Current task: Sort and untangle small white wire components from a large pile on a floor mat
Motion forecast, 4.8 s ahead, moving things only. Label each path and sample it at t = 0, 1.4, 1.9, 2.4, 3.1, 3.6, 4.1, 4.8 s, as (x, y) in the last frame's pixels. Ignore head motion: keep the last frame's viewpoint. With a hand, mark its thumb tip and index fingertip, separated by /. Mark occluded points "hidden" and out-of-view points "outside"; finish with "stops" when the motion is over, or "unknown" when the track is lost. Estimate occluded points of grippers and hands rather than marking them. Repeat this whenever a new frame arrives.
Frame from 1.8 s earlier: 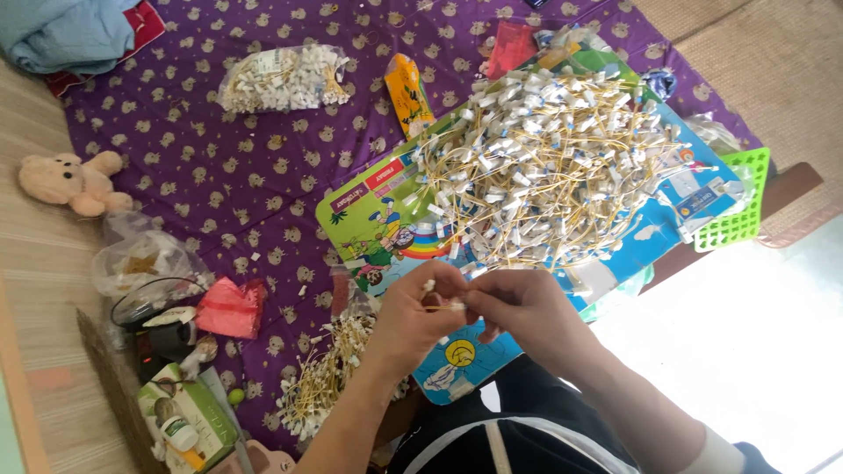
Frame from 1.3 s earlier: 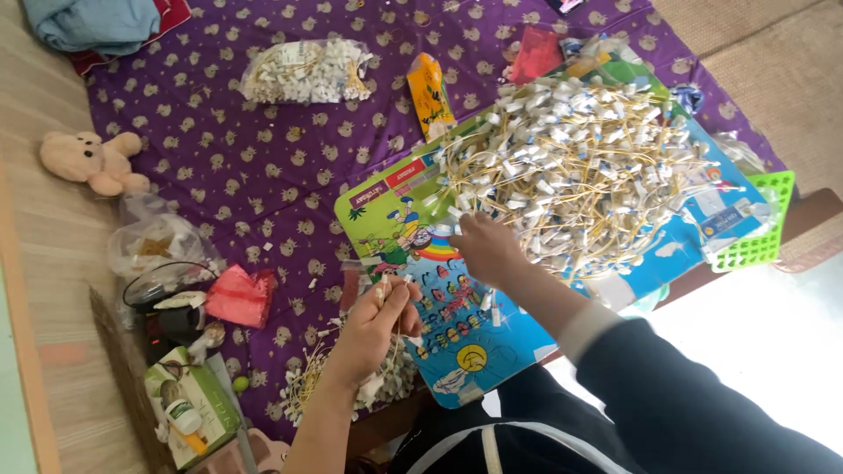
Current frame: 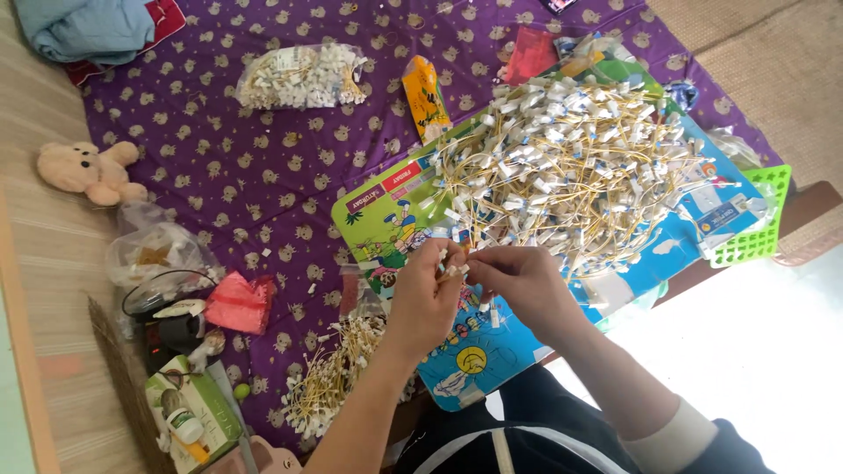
bunch of yellow wires with white connectors: (444, 270) (458, 320) (455, 321) (455, 304) (397, 276) (420, 281) (433, 319) (372, 327)
yellow wire with white connectors: (466, 263) (487, 289) (488, 289) (476, 289) hidden hidden hidden hidden
yellow wire with white connectors: hidden hidden hidden hidden (686, 192) (613, 233) (469, 312) hidden
left hand: (451, 260)/(460, 264) (474, 294)/(483, 281) (481, 296)/(490, 288) (487, 306)/(485, 268) (403, 255)/(422, 271) (457, 279)/(461, 272) (474, 315)/(473, 313) (394, 316)/(400, 304)
right hand: (464, 264)/(462, 263) (488, 291)/(479, 283) (485, 286)/(476, 290) (483, 290)/(476, 295) (687, 196)/(678, 195) (639, 224)/(617, 214) (480, 317)/(472, 325) (435, 232)/(434, 239)

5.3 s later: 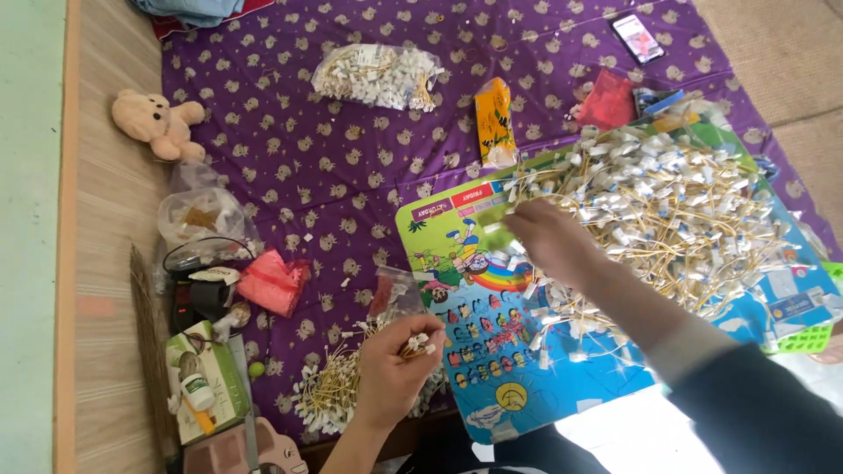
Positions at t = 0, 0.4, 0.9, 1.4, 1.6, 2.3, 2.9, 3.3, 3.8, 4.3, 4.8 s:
bunch of yellow wires with white connectors: (414, 348) (496, 323) (548, 358) (547, 381) (542, 349) (470, 333) (531, 338) (565, 344) (497, 318) (487, 386) (538, 367)
yellow wire with white connectors: (501, 224) (603, 256) (584, 352) (590, 356) (582, 356) hidden hidden hidden hidden hidden hidden
yellow wire with white connectors: hidden hidden hidden hidden hidden hidden (579, 327) (594, 338) (581, 334) (640, 408) (564, 363)
left hand: (440, 338)/(447, 333) (528, 309)/(532, 308) (584, 345)/(594, 335) (592, 371)/(603, 356) (567, 367)/(585, 346) (482, 305)/(498, 322) (553, 340)/(561, 328) (583, 354)/(589, 348) (519, 325)/(513, 330) (545, 409)/(536, 401) (564, 374)/(564, 374)
right hand: (518, 232)/(501, 224) (613, 242)/(617, 244) (595, 341)/(579, 338) (594, 362)/(580, 364) (592, 368)/(578, 365) (593, 310)/(595, 312) (616, 331)/(616, 339) (606, 342)/(605, 357) (621, 326)/(612, 325) (688, 395)/(668, 394) (572, 375)/(561, 380)

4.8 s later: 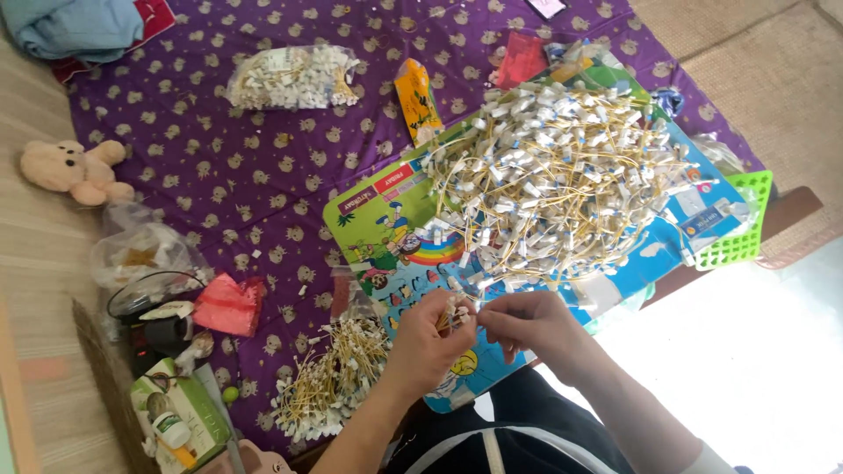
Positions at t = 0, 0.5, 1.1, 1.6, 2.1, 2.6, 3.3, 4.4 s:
bunch of yellow wires with white connectors: (450, 317) (449, 327) (454, 339) (445, 318) (413, 317) (425, 261) (433, 274) (450, 303)
yellow wire with white connectors: hidden hidden hidden hidden (536, 285) (538, 297) (480, 280) (478, 288)
left hand: (473, 318)/(476, 318) (477, 327)/(480, 317) (460, 329)/(478, 312) (468, 333)/(476, 319) (426, 299)/(440, 317) (437, 263)/(429, 265) (453, 256)/(459, 269) (468, 296)/(472, 283)
right hand: (482, 317)/(477, 325) (489, 317)/(484, 294) (486, 313)/(485, 327) (475, 327)/(474, 345) (537, 287)/(531, 284) (525, 299)/(526, 295) (479, 278)/(477, 274) (482, 296)/(472, 299)

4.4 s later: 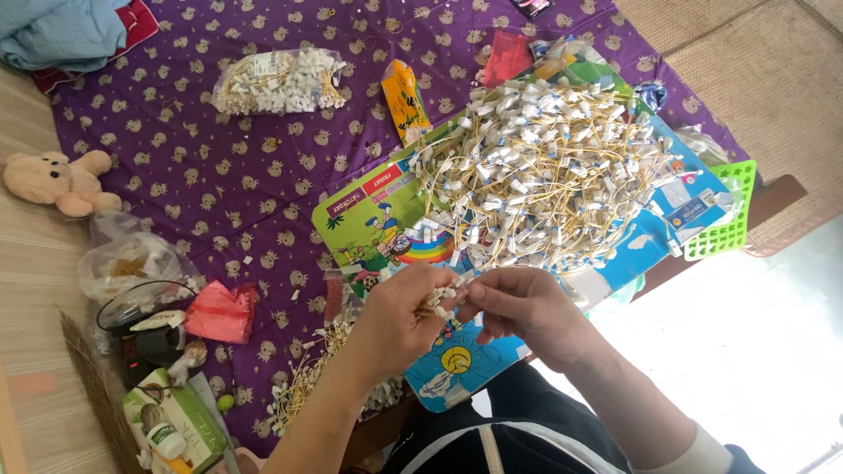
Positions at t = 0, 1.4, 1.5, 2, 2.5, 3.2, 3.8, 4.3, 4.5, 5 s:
bunch of yellow wires with white connectors: (436, 302) (387, 285) (388, 276) (404, 247) (414, 293) (436, 259) (442, 294) (451, 309) (454, 314) (450, 299)
yellow wire with white connectors: hidden (444, 222) (427, 248) (435, 265) (425, 335) (448, 310) (470, 285) (479, 288) (481, 286) (472, 294)
left hand: (454, 294)/(457, 281) (410, 268)/(413, 279) (415, 242)/(413, 268) (435, 243)/(428, 263) (442, 308)/(423, 320) (454, 264)/(449, 258) (468, 278)/(475, 269) (468, 298)/(478, 283) (474, 300)/(484, 289) (471, 307)/(485, 292)
right hand: (469, 293)/(459, 297) (454, 217)/(454, 228) (444, 242)/(443, 249) (467, 219)/(474, 203) (476, 282)/(471, 279) (491, 284)/(483, 284) (479, 280)/(465, 281) (480, 296)/(473, 302) (482, 298)/(477, 304) (469, 303)/(462, 308)

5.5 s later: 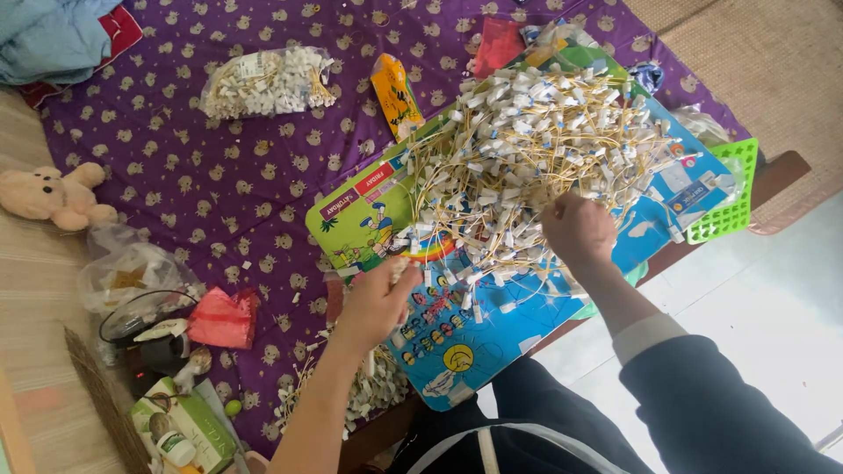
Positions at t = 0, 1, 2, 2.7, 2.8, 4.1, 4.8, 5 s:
bunch of yellow wires with white connectors: (398, 283) (438, 255) (437, 301) (439, 317) (439, 318) (348, 305) (421, 280) (420, 282)
yellow wire with white connectors: (551, 211) (474, 241) (466, 285) (469, 284) (470, 285) hidden hidden hidden
yellow wire with white connectors: hidden hidden hidden hidden hidden (463, 218) (515, 246) (509, 256)
left hand: (416, 267)/(413, 267) (459, 247)/(461, 256) (462, 284)/(468, 272) (462, 299)/(468, 282) (465, 299)/(471, 280) (368, 279)/(389, 286) (425, 286)/(422, 278) (425, 286)/(423, 281)
right hand: (547, 213)/(551, 217) (486, 254)/(485, 242) (469, 289)/(464, 289) (473, 287)/(468, 295) (472, 286)/(467, 294) (449, 218)/(449, 214) (526, 237)/(519, 238) (527, 258)/(513, 252)

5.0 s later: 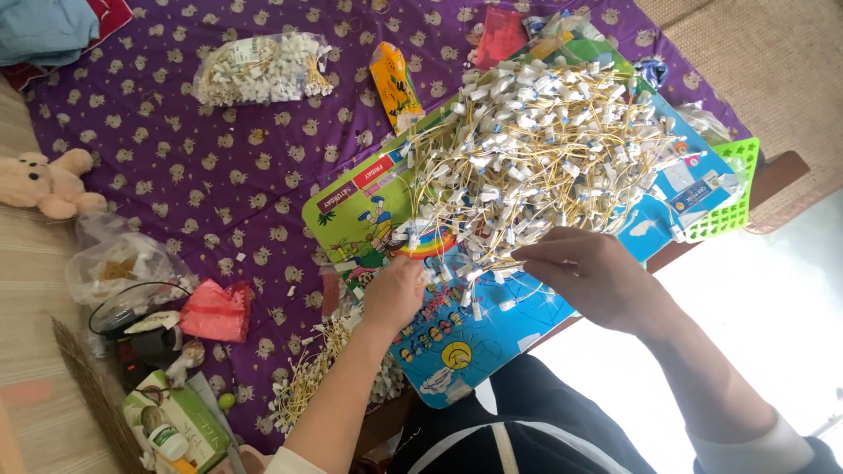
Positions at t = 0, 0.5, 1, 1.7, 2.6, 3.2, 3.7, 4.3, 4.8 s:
bunch of yellow wires with white connectors: (416, 282) (433, 279) (442, 307) (431, 306) (437, 320) (431, 319) (423, 314) (396, 279) (399, 264)
yellow wire with white connectors: (511, 261) (463, 289) (467, 283) (463, 283) (469, 289) (463, 288) (455, 289) hidden hidden
yellow wire with white connectors: hidden hidden hidden hidden hidden hidden hidden (458, 289) (453, 252)
left hand: (421, 286)/(420, 281) (449, 276)/(454, 271) (461, 299)/(469, 280) (456, 292)/(461, 280) (452, 302)/(469, 289) (440, 306)/(461, 285) (440, 305)/(458, 290) (402, 244)/(388, 247) (425, 264)/(399, 280)
right hand: (530, 263)/(514, 257) (466, 283)/(462, 289) (471, 291)/(466, 293) (467, 294)/(461, 298) (471, 300)/(466, 302) (463, 300)/(457, 306) (462, 302)/(457, 309) (460, 270)/(453, 270) (457, 234)/(455, 230)

